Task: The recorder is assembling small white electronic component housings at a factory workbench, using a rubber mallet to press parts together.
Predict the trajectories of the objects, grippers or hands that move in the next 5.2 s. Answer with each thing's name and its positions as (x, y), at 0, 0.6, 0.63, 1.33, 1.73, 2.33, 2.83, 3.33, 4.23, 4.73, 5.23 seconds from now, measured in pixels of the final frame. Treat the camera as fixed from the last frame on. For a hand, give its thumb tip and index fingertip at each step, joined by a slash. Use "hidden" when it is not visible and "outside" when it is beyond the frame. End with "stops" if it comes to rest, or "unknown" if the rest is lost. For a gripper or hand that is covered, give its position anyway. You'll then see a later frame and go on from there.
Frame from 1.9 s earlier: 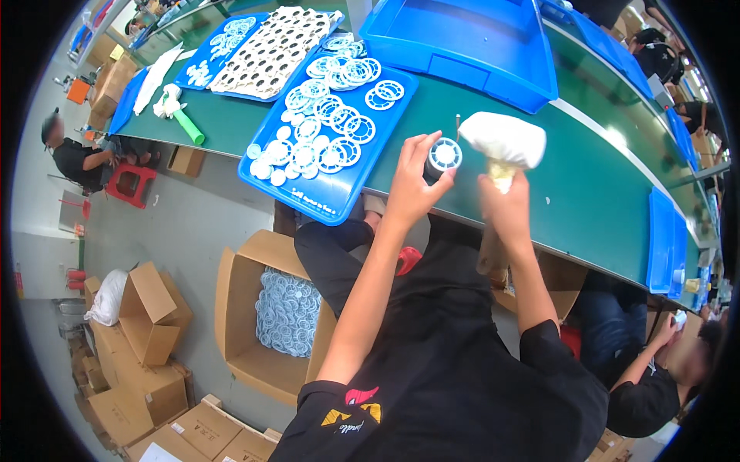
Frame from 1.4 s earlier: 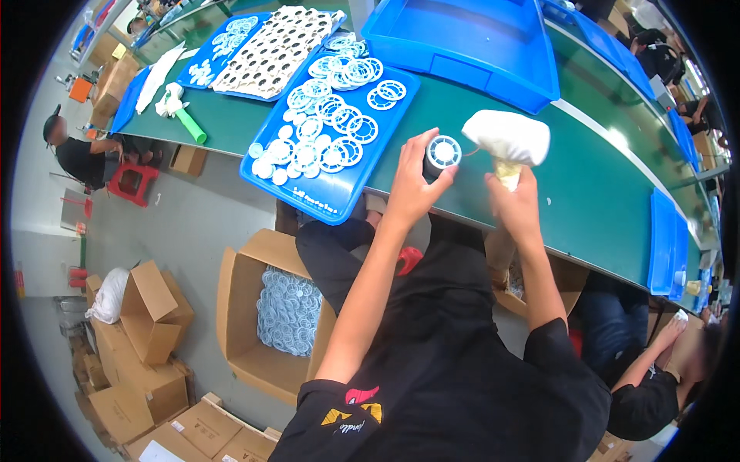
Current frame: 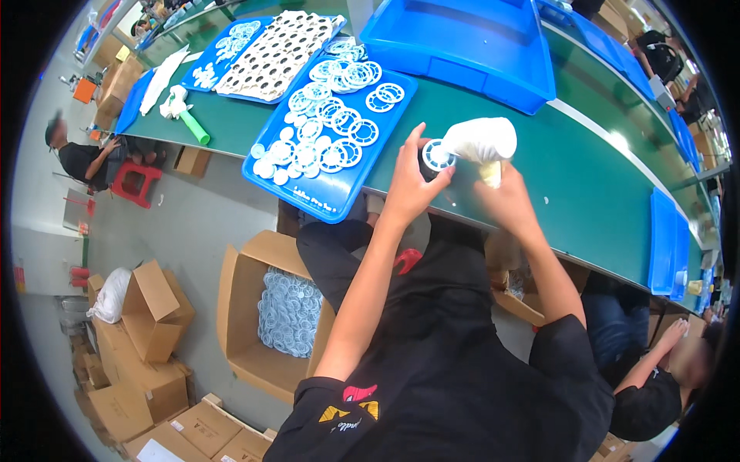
mallet with white-wrapped head and wooden handle: (490, 171) (485, 154) (490, 150) (497, 142) (541, 148) (532, 160) stops
white cylindrical housing with ring cap: (437, 157) (434, 160) (434, 160) (438, 159) (438, 162) (431, 157) (440, 158) (536, 180) (659, 265) (661, 261) hidden
left hand: (449, 172)/(417, 127) (447, 172)/(417, 126) (445, 172)/(416, 126) (447, 173)/(422, 126) (446, 176)/(429, 134) (420, 160)/(419, 131) (418, 149)/(415, 134) (438, 157)/(429, 145) (421, 163)/(417, 153) (434, 166)/(429, 156) (414, 198)/(416, 195)
right hand: (478, 178)/(484, 155) (474, 167)/(475, 143) (476, 163)/(476, 138) (480, 162)/(479, 147) (530, 160)/(549, 143) (530, 163)/(550, 146) (434, 179)/(439, 139) (545, 179)/(542, 162) (656, 259)/(663, 261) (643, 222)/(655, 222) (596, 182)/(601, 176)

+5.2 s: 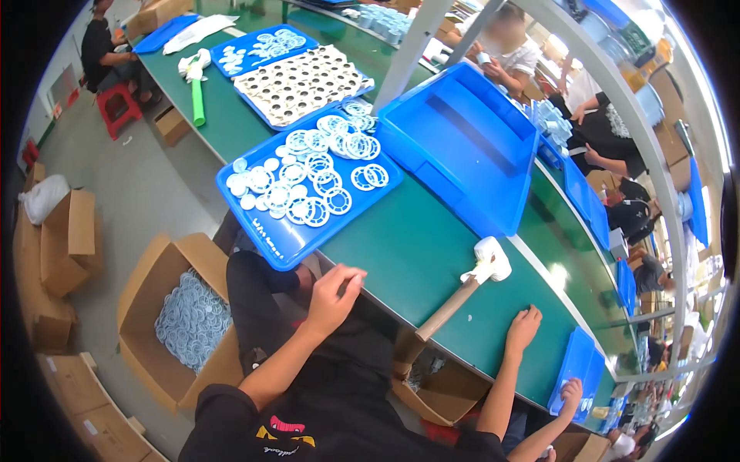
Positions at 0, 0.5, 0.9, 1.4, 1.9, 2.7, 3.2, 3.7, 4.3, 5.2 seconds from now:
pale cylindrical housing with wire lead: hidden hidden hidden hidden hidden (480, 124) (480, 124) (456, 114) (455, 134) (445, 217)
left hand: (358, 277)/(360, 275) (256, 271)/(239, 258) (284, 273)/(270, 255) (349, 290)/(342, 285) (369, 311)/(374, 294) (348, 345)/(346, 335) (477, 164)/(475, 155) (454, 128)/(465, 107) (454, 115)/(453, 113) (424, 228)/(430, 193)
right hand: (525, 311)/(532, 307) (525, 292)/(533, 290) (528, 290)/(535, 289) (516, 292)/(524, 293) (508, 288)/(517, 290) (507, 261)/(518, 266) (505, 255)/(516, 259) (506, 258)/(518, 262) (505, 253)/(517, 257) (514, 258)/(520, 259)

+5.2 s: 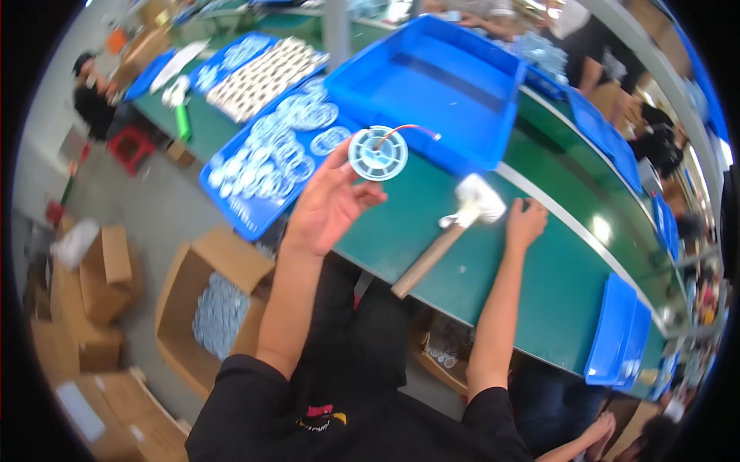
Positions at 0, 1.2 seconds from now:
pale cylindrical housing with wire lead: (378, 154) (381, 218)
left hand: (343, 167)/(359, 134) (382, 245)/(377, 215)
right hand: (520, 200)/(528, 202) (415, 163)/(418, 156)

